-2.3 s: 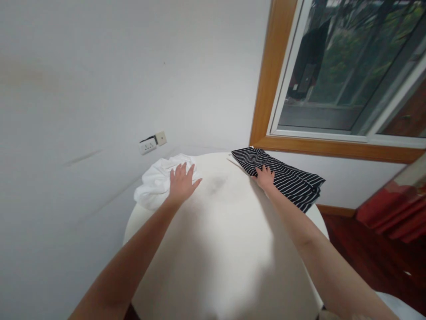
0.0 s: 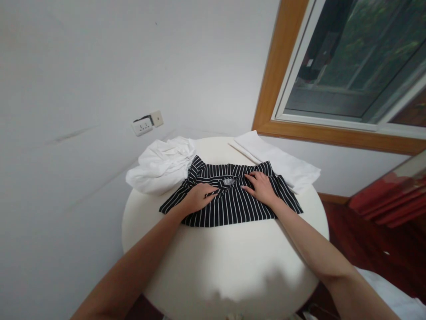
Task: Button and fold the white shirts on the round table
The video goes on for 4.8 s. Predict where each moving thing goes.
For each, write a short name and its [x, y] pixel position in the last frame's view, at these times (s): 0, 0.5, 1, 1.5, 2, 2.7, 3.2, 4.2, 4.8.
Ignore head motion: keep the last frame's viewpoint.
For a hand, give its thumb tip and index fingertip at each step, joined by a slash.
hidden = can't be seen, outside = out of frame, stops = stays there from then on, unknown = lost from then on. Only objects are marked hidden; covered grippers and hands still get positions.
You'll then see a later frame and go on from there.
black shirt with white stripes: [230, 196] [233, 195] [229, 200] [231, 233] [231, 234] [237, 238] [235, 236] [235, 238] [233, 239]
left hand: [217, 195]/[219, 192] [215, 214]/[220, 216] unknown
right hand: [244, 187]/[245, 175] [255, 192]/[243, 183] [264, 214]/[255, 215] [260, 219]/[247, 204] [257, 197]/[253, 198] [271, 165]/[268, 163] [242, 190]/[240, 177] [231, 176]/[227, 168] [234, 176]/[228, 173]

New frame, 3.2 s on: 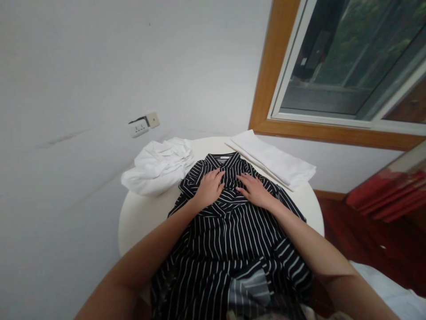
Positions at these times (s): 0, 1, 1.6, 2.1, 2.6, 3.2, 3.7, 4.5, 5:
left hand: [223, 182]/[224, 172] [218, 177]/[223, 169] [219, 176]/[225, 172] [220, 176]/[224, 173] [222, 176]/[224, 175] [221, 174]/[221, 175] [225, 177]/[229, 176] [230, 181]/[230, 178] [228, 180]/[229, 179]
right hand: [238, 189]/[236, 176] [227, 176]/[223, 167] [230, 176]/[224, 173] [230, 174]/[226, 172] [229, 175]/[225, 173] [228, 175]/[225, 173] [242, 165]/[241, 162] [242, 165]/[243, 165] [243, 165]/[243, 165]

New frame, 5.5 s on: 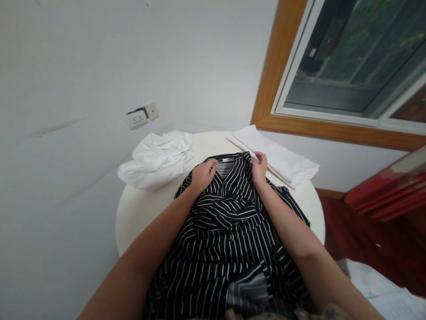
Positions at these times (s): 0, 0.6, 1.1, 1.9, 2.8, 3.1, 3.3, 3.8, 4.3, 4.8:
left hand: [217, 166]/[217, 163] [209, 163]/[210, 159] [225, 172]/[227, 170] [226, 173]/[227, 171] [227, 174]/[226, 173] [226, 173]/[226, 172] [226, 174]/[226, 172] [225, 172]/[225, 173] [212, 156]/[212, 153] [232, 173]/[236, 165]

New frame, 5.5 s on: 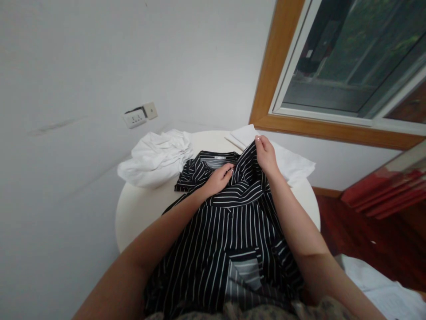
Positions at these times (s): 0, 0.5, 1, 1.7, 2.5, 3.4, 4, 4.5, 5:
left hand: [233, 170]/[237, 168] [225, 168]/[229, 163] [226, 169]/[226, 166] [226, 170]/[226, 172] [228, 175]/[227, 179] [223, 166]/[225, 170] [231, 166]/[233, 162] [233, 173]/[235, 167] [229, 171]/[230, 170]
right hand: [257, 137]/[256, 147] [253, 143]/[255, 152] [248, 146]/[251, 155] [229, 173]/[223, 171] [229, 177]/[226, 176] [241, 159]/[241, 160] [244, 151]/[244, 151] [246, 150]/[246, 151] [248, 153]/[248, 154]

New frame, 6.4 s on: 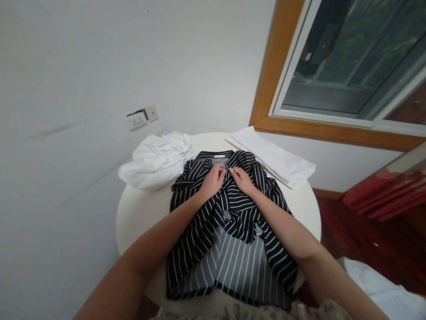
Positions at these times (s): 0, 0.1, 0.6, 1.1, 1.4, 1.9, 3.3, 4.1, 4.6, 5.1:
left hand: [224, 171]/[226, 167] [225, 174]/[228, 172] [227, 177]/[229, 173] [227, 176]/[226, 175] [225, 174]/[224, 175] [224, 178]/[223, 181] [206, 164]/[208, 162] [223, 177]/[225, 174] stops
right hand: [230, 170]/[231, 177] [232, 169]/[234, 177] [236, 166]/[236, 175] [231, 169]/[237, 178] [230, 172]/[230, 177] [226, 183]/[221, 176] [241, 165]/[240, 164] [248, 163]/[248, 159] stops

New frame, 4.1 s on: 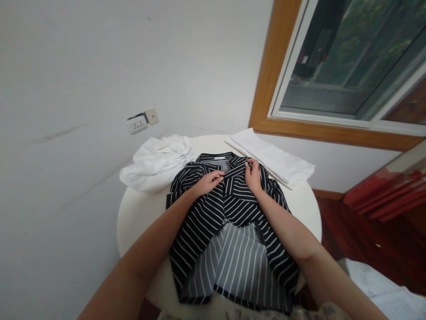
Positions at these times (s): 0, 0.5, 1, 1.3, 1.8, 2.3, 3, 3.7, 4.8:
black shirt with white stripes: [231, 227] [231, 226] [231, 226] [232, 226] [232, 226] [232, 226] [231, 226] [233, 228] [167, 128]
left hand: [223, 178]/[225, 175] [223, 177]/[223, 176] [224, 177]/[223, 176] [225, 179]/[223, 178] [224, 178]/[223, 179] [223, 176]/[224, 177] [221, 183]/[211, 173] [224, 167]/[221, 159] [143, 78]/[127, 64]
right hand: [247, 164]/[247, 161] [247, 164]/[246, 161] [247, 164]/[246, 162] [246, 165]/[244, 163] [244, 165]/[243, 163] [246, 165]/[244, 163] [236, 180]/[240, 172] [234, 173]/[233, 164] [251, 166]/[251, 160]

